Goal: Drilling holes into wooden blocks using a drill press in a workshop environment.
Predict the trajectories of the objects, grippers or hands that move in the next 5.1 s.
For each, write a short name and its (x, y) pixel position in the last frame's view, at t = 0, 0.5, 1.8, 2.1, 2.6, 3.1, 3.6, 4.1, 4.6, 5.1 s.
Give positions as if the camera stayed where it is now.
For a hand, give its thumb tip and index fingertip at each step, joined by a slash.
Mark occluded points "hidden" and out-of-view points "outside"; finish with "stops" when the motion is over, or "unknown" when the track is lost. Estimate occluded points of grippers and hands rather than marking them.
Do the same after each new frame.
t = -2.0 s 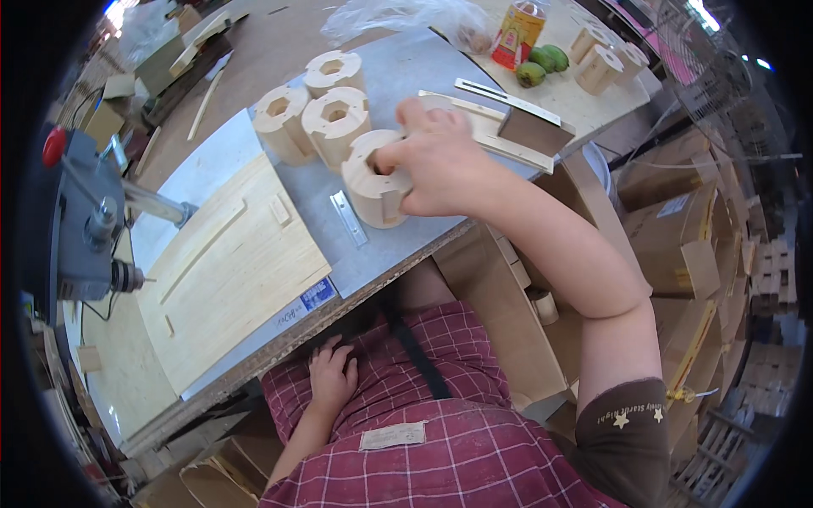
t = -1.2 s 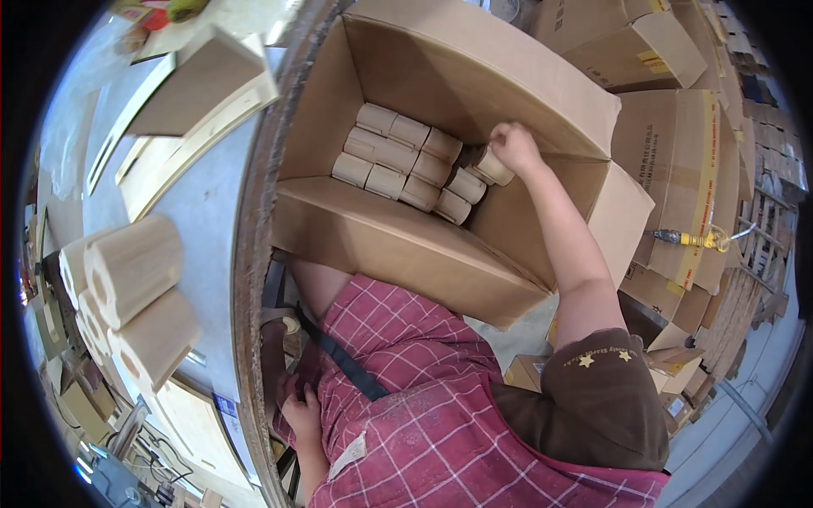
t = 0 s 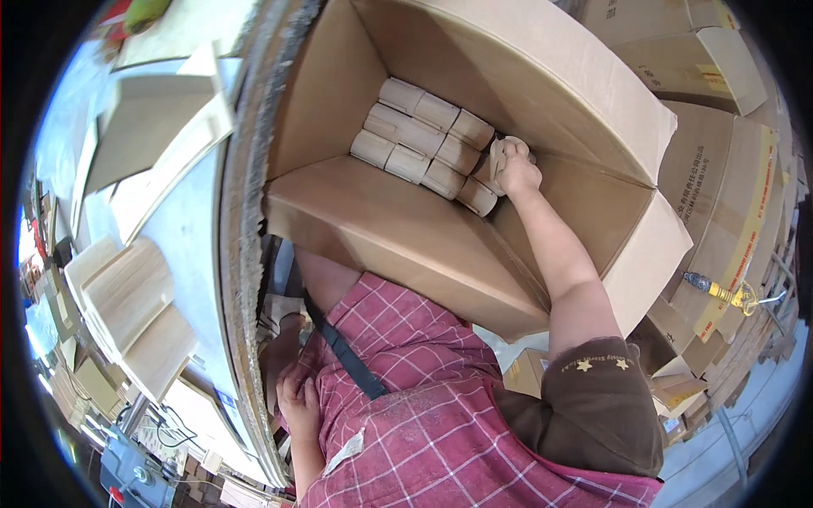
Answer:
cylindrical wooden block with groove: (508, 163) (376, 318) (246, 460) (250, 464) (242, 469) (238, 434) (236, 426) (218, 413) (192, 402) (194, 397)
wooden drilling jig with slotted guide: (155, 140) (155, 140) (220, 15) hidden (213, 419) (216, 372) (218, 380) (203, 368) (177, 380) (179, 376)
left hand: (308, 381)/(300, 370) (334, 418)/(296, 432) (265, 474)/(242, 464) (267, 476)/(245, 471) (265, 482)/(243, 480) (256, 443)/(229, 441) (253, 437)/(225, 432) (238, 414)/(213, 420) (211, 406)/(195, 406) (214, 399)/(197, 406)
right hand: (507, 165)/(505, 143) (452, 399)/(467, 212) outside unknown

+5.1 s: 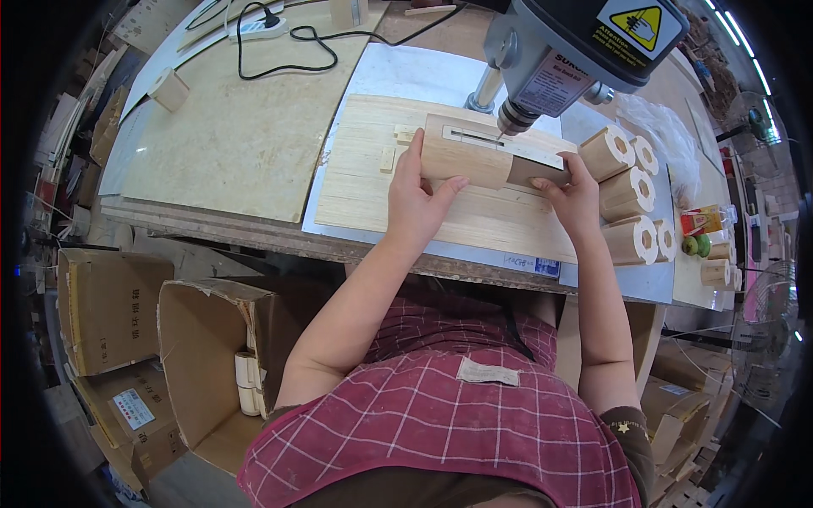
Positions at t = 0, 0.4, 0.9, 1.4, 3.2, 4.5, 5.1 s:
cylindrical wooden block with groove: (466, 152) (464, 155) (461, 155) (463, 156) (458, 159) (492, 165) (490, 166)
wooden drilling jig with slotted guide: (523, 166) (522, 168) (519, 171) (523, 172) (519, 174) (549, 182) (547, 182)
drill press feed lever with red knob: (635, 69) (646, 70) (657, 70) (668, 122) (643, 129) (645, 121) (618, 149)
left hand: (458, 182)/(420, 133) (461, 186)/(418, 135) (458, 184)/(418, 133) (460, 188)/(421, 138) (454, 189)/(417, 141) (489, 197)/(446, 143) (487, 197)/(446, 144)
right hand: (536, 182)/(555, 159) (542, 180)/(562, 146) outside/(628, 10) (695, 92)/(687, 123) (644, 135)/(649, 139) (668, 127)/(662, 123) (605, 178)/(612, 179)

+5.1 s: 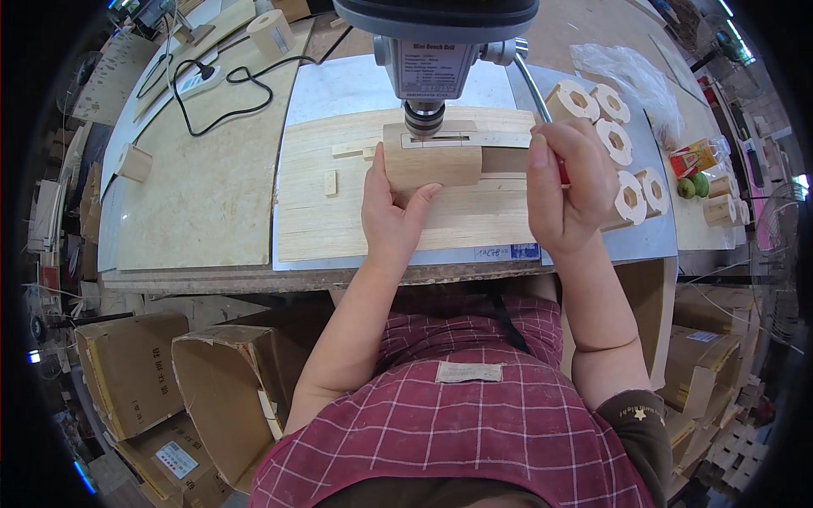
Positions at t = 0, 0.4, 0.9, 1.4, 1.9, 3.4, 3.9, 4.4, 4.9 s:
cylindrical wooden block with groove: (432, 156) (434, 156) (435, 153) (439, 152) (435, 153) (319, 291) (339, 267) (348, 261) (381, 246)
wooden drilling jig with slotted guide: (495, 156) (494, 156) (492, 154) (502, 155) (497, 152) (452, 269) (460, 253) (459, 248) (451, 233)
drill press feed lever with red knob: (539, 102) (529, 112) (525, 110) (549, 1) outside hidden hidden hidden hidden
left hand: (436, 189)/(382, 147) (438, 189)/(386, 145) (437, 186)/(386, 144) (442, 183)/(388, 142) (431, 188)/(382, 142) (280, 269)/(269, 251) (259, 254)/(287, 229) (293, 247)/(306, 226) (324, 239)/(330, 213)
right hand: (527, 139)/(535, 139) (504, 161)/(511, 147) (505, 157)/(512, 146) outside (526, 141)/(528, 112) (515, 266)/(519, 238) (514, 252)/(520, 223) (509, 247)/(512, 220) (483, 229)/(490, 202)

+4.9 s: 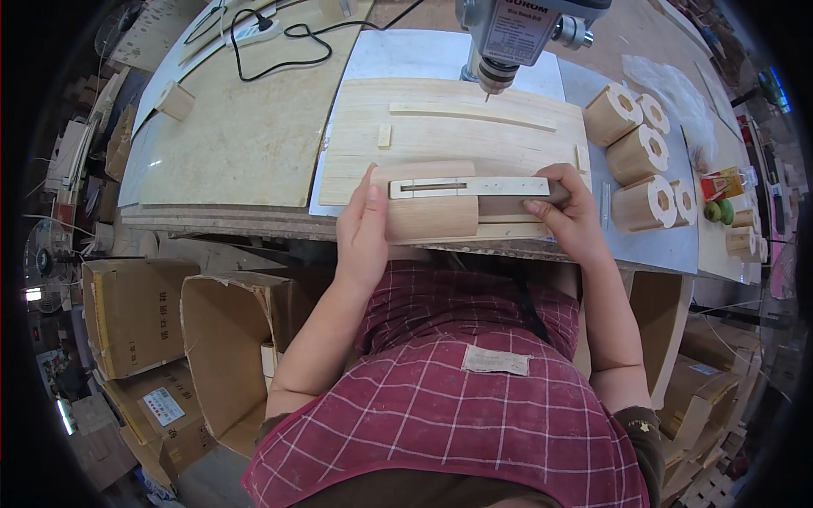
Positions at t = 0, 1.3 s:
cylindrical wooden block with groove: (426, 203) (468, 121)
wooden drilling jig with slotted guide: (495, 203) (529, 133)
left hand: (371, 185)/(378, 165) (468, 158)/(416, 105)
right hand: (527, 204)/(537, 179) (548, 146)/(565, 125)

